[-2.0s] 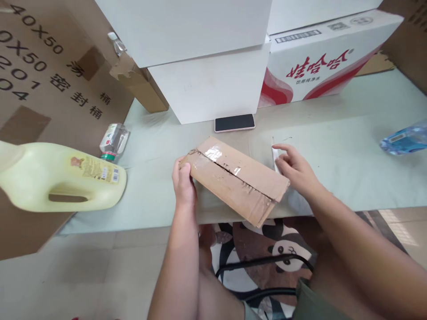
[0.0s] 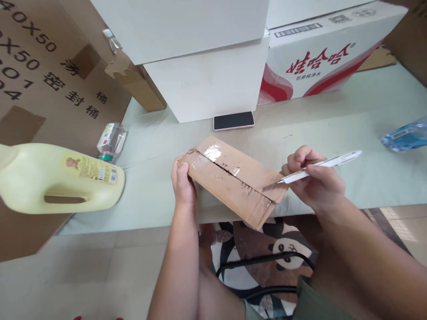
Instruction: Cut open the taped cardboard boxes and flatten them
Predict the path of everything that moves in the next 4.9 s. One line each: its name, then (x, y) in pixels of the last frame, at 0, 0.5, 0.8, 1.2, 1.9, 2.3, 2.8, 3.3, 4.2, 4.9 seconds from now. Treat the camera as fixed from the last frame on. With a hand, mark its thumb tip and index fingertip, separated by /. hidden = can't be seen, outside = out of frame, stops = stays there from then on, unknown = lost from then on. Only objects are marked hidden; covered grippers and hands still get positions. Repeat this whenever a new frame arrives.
small taped brown cardboard box: (232, 180) (234, 182) (234, 182) (235, 182) (235, 186) (235, 186) (234, 185) (234, 186) (241, 188) (237, 192)
white utility knife: (315, 169) (313, 171) (314, 171) (315, 171) (314, 181) (339, 185) (335, 211) (349, 218) (327, 192) (260, 190)
left hand: (184, 162)/(188, 159) (186, 162)/(191, 160) (186, 162)/(191, 160) (186, 162)/(191, 160) (186, 162)/(192, 159) (185, 161)/(193, 159) (185, 161)/(194, 157) (186, 161)/(194, 157) (191, 162)/(199, 158) (199, 163)/(205, 162)
right hand: (305, 166)/(300, 165) (306, 168)/(299, 167) (306, 168)/(300, 168) (306, 168)/(301, 168) (291, 181)/(287, 182) (307, 180)/(306, 182) (294, 209)/(299, 208) (307, 215)/(315, 221) (284, 184)/(285, 177) (248, 195)/(233, 180)

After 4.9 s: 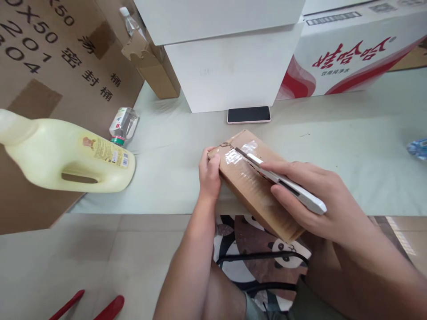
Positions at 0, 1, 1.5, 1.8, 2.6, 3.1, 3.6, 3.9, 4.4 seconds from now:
small taped brown cardboard box: (254, 185) (254, 181) (263, 185) (266, 183) (265, 180) (266, 181) (265, 182) (265, 182) (264, 185)
white utility knife: (287, 183) (278, 183) (338, 194) (392, 170) (325, 150) (300, 157) (292, 150) (293, 149) (292, 153)
right hand: (272, 188)/(257, 171) (269, 188)/(253, 173) (311, 189)/(294, 185) (384, 182)/(377, 157) (309, 154)/(308, 142) (286, 163)/(287, 149) (283, 175)/(283, 158) (283, 167)/(277, 166) (278, 171)/(268, 174)

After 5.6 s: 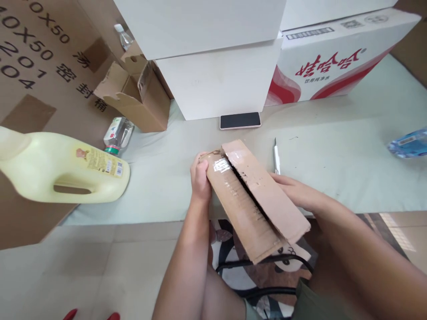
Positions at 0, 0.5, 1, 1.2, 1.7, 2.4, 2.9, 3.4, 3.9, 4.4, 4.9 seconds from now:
small taped brown cardboard box: (254, 197) (235, 191) (246, 180) (257, 171) (259, 149) (251, 146) (249, 152) stops
right hand: (258, 183)/(256, 188) (264, 180)/(253, 188) (273, 174)/(258, 170) (279, 165)/(267, 156) (297, 158)/(277, 145) (287, 159)/(291, 134) (291, 161)/(288, 140) (287, 163)/(283, 146) (289, 161)/(286, 149) stops

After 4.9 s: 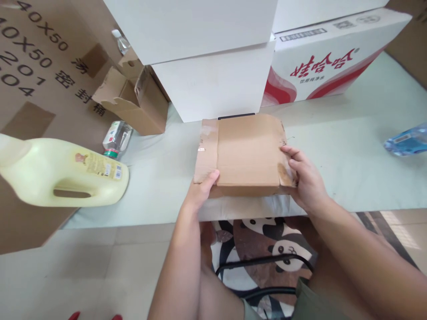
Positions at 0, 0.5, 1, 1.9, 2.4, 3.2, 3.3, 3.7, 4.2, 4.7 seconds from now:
left hand: (217, 169)/(215, 164) (217, 169)/(215, 164) (217, 169)/(215, 165) (217, 169)/(215, 164) (218, 169)/(215, 165) (217, 169)/(214, 164) (217, 168)/(214, 164) (216, 166)/(214, 161) (213, 165)/(210, 159) (209, 163)/(209, 163)
right hand: (285, 160)/(281, 151) (286, 161)/(283, 151) (285, 161)/(282, 152) (285, 161)/(283, 154) (284, 162)/(284, 154) (284, 162)/(284, 153) (286, 160)/(286, 151) (287, 161)/(290, 151) (300, 170)/(295, 166) (283, 167)/(279, 163)

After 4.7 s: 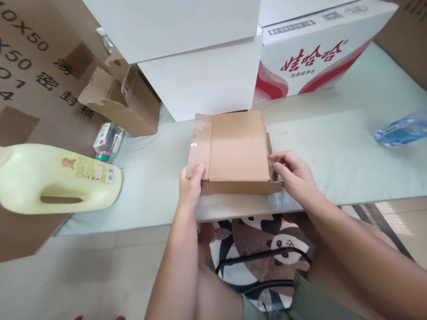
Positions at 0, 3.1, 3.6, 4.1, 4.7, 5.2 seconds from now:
small taped brown cardboard box: (234, 152) (232, 170) (237, 177) (232, 162) (235, 157) outside
left hand: (201, 163)/(202, 163) (179, 168)/(189, 176) unknown
right hand: (275, 163)/(271, 160) (285, 164)/(284, 168) (292, 154)/(287, 161) (274, 156)/(274, 153) (263, 179)/(262, 180) outside

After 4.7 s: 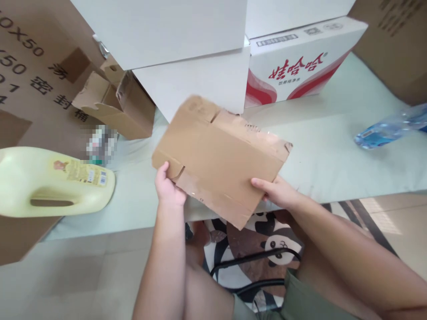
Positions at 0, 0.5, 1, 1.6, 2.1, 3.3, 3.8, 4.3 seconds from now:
small taped brown cardboard box: (220, 160) outside hidden hidden hidden (344, 57) stops
brown cardboard box with torn seam: (120, 107) (120, 107) (120, 107) (120, 107) (123, 115) (227, 175) stops
left hand: (168, 163)/(173, 159) (180, 163)/(188, 167) (180, 162)/(189, 167) (154, 171)/(155, 190) (129, 181)/(133, 201) (160, 173)/(188, 156) (180, 162)/(184, 151) (181, 163)/(192, 154)
right hand: (250, 180)/(251, 181) outside unknown

